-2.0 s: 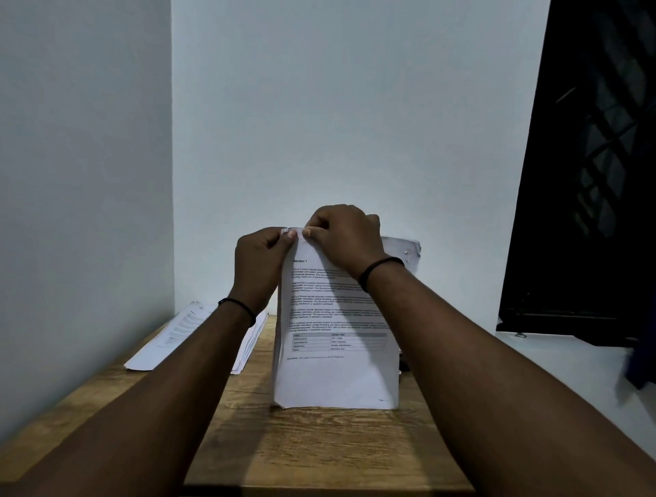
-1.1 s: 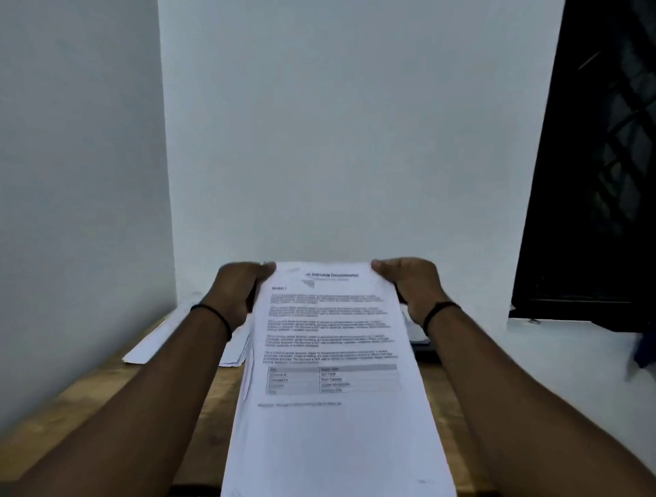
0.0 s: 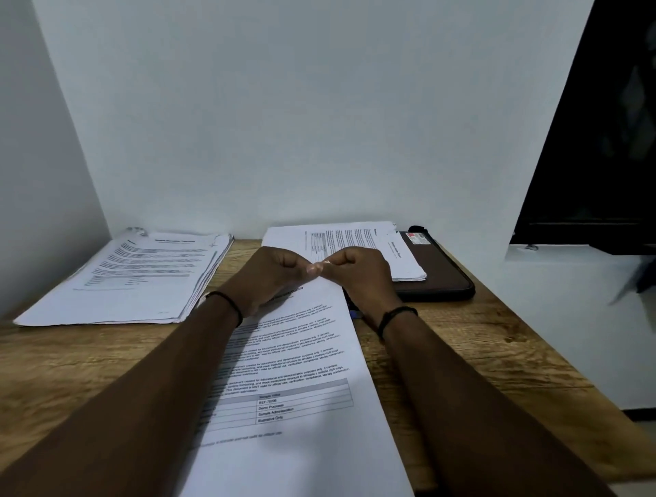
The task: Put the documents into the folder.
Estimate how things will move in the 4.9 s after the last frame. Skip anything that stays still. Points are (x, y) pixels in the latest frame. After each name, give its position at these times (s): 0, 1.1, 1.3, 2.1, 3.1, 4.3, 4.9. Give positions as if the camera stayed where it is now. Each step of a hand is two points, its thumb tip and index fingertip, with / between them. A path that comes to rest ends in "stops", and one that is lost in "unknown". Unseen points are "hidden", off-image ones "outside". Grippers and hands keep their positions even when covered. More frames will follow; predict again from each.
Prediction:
set of printed white sheets: (282, 367) (284, 367) (284, 364) (286, 363) (285, 366) (284, 362) (356, 230)
small metal stapler with blue tip: (361, 317) (367, 304) (360, 295) (355, 287) (355, 301) (367, 316) (372, 313)
left hand: (320, 267)/(309, 282) (319, 274)/(310, 285) (323, 271)/(312, 285) (327, 265)/(308, 285) (331, 258)/(298, 283) (312, 263)/(309, 274) (357, 256)/(340, 249)
right hand: (315, 265)/(325, 269) (351, 298)/(361, 291) (344, 280)/(351, 282) (345, 264)/(344, 278) (329, 270)/(335, 290) (319, 283)/(344, 300) (407, 247)/(400, 245)

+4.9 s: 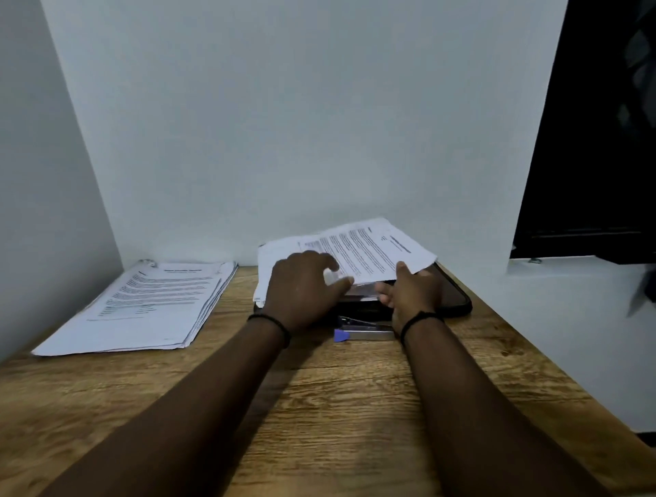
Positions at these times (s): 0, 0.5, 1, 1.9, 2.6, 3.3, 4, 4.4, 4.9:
set of printed white sheets: (348, 251) (347, 266) (341, 262) stops
stack of printed sheets with crumpled corners: (149, 304) (149, 304) (149, 304) (160, 310) (199, 244) (277, 247) (341, 285) (370, 257) (349, 305)
left hand: (350, 275)/(335, 269) (322, 283)/(321, 280) (131, 302)/(130, 305) (110, 311)/(97, 316) (129, 260)/(144, 263) (211, 202)/(221, 201) (259, 252)/(270, 257) (282, 277)/(292, 273) (254, 285)/(269, 290)
right hand: (400, 265)/(394, 264) (387, 274)/(375, 284) (210, 314)/(215, 339) (215, 312)/(220, 313) (248, 232)/(253, 215) (310, 217)/(324, 198) (358, 224)/(378, 211) (267, 298)/(280, 265) (291, 333)/(285, 337)

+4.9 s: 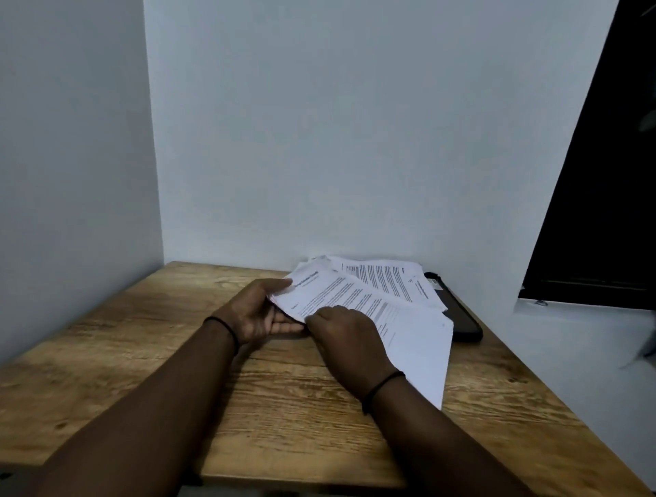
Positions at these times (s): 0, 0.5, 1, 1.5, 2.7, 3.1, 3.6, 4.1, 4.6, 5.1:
stack of printed sheets with crumpled corners: (377, 318) (353, 302) (355, 304) (373, 312) (364, 310) (378, 313) (364, 313) (364, 311) (381, 315) (367, 314)
left hand: (295, 289)/(305, 295) (280, 293)/(290, 293) (278, 278)/(295, 288) (275, 273)/(295, 290) (260, 265)/(298, 289) (284, 299)/(294, 297) (281, 303)/(293, 298) (279, 299)/(296, 295) (278, 297)/(291, 298) (277, 290)/(293, 297)
right hand: (323, 336)/(319, 338) (300, 323)/(307, 329) (287, 319)/(299, 325) (328, 293)/(328, 268) (291, 314)/(302, 323) (333, 290)/(335, 268) (309, 310)/(303, 308) (291, 310)/(297, 320) (333, 286)/(338, 259) (287, 316)/(294, 305)

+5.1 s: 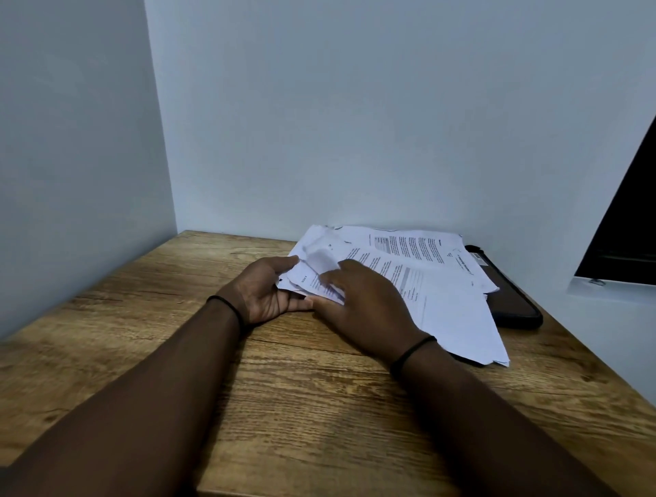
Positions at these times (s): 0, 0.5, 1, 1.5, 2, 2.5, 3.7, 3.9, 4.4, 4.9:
stack of printed sheets with crumpled corners: (405, 292) (412, 295) (419, 297) (406, 293) (440, 295) (401, 293) (322, 192) (315, 204) (321, 229) (322, 236)
left hand: (299, 263)/(318, 271) (301, 266)/(316, 273) (303, 267)/(317, 271) (298, 257)/(320, 267) (300, 258)/(318, 267) (296, 251)/(321, 266) (239, 70)/(247, 69) (248, 73)/(255, 89) (262, 158)/(270, 153) (269, 204)/(275, 200)
right hand: (312, 294)/(320, 281) (335, 274)/(340, 274) (363, 262)/(348, 235) (321, 293)/(328, 298) (395, 240)/(396, 223) (309, 288)/(309, 266) (387, 149)/(400, 141) (380, 151)/(399, 164) (372, 188)/(394, 171) (360, 234)/(372, 213)

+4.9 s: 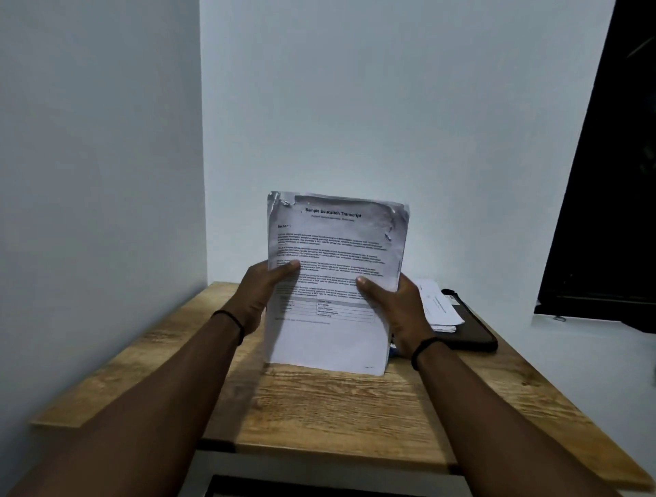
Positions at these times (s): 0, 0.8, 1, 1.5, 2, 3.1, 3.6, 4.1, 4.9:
stack of printed sheets with crumpled corners: (332, 283) (334, 269) (337, 294) (335, 313) (358, 302) (335, 267) (348, 288) (384, 315) (393, 342)
left hand: (298, 264)/(300, 260) (258, 249)/(269, 245) (276, 260)/(281, 268) (287, 303)/(284, 291) (291, 323)/(288, 324) (316, 248)/(313, 252) (312, 252)/(318, 255) (319, 259)/(328, 259) (319, 306)/(326, 305)
right hand: (356, 281)/(363, 268) (389, 278)/(395, 264) (401, 283)/(401, 267) (390, 320)/(393, 305) (409, 309)/(416, 292) (379, 268)/(408, 253) (384, 286)/(387, 270) (415, 279)/(419, 282) (308, 325)/(324, 313)

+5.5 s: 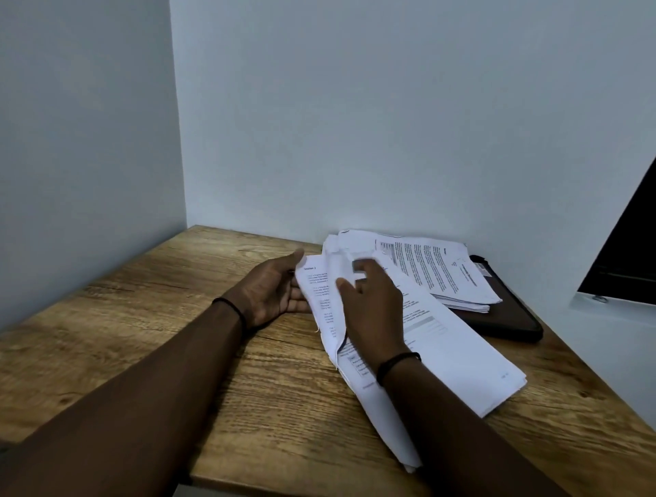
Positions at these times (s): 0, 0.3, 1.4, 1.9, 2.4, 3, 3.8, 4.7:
left hand: (305, 250)/(324, 268) (298, 259)/(321, 269) (320, 275)/(330, 261) (314, 257)/(328, 266) (306, 240)/(335, 267) (313, 246)/(333, 267) (308, 265)/(327, 273) (326, 257)/(342, 267)
right hand: (340, 277)/(347, 270) (317, 286)/(321, 282) (303, 291)/(324, 273) (354, 278)/(356, 270) (324, 286)/(328, 296) (321, 288)/(326, 301) (342, 277)/(339, 250) (340, 277)/(348, 257)

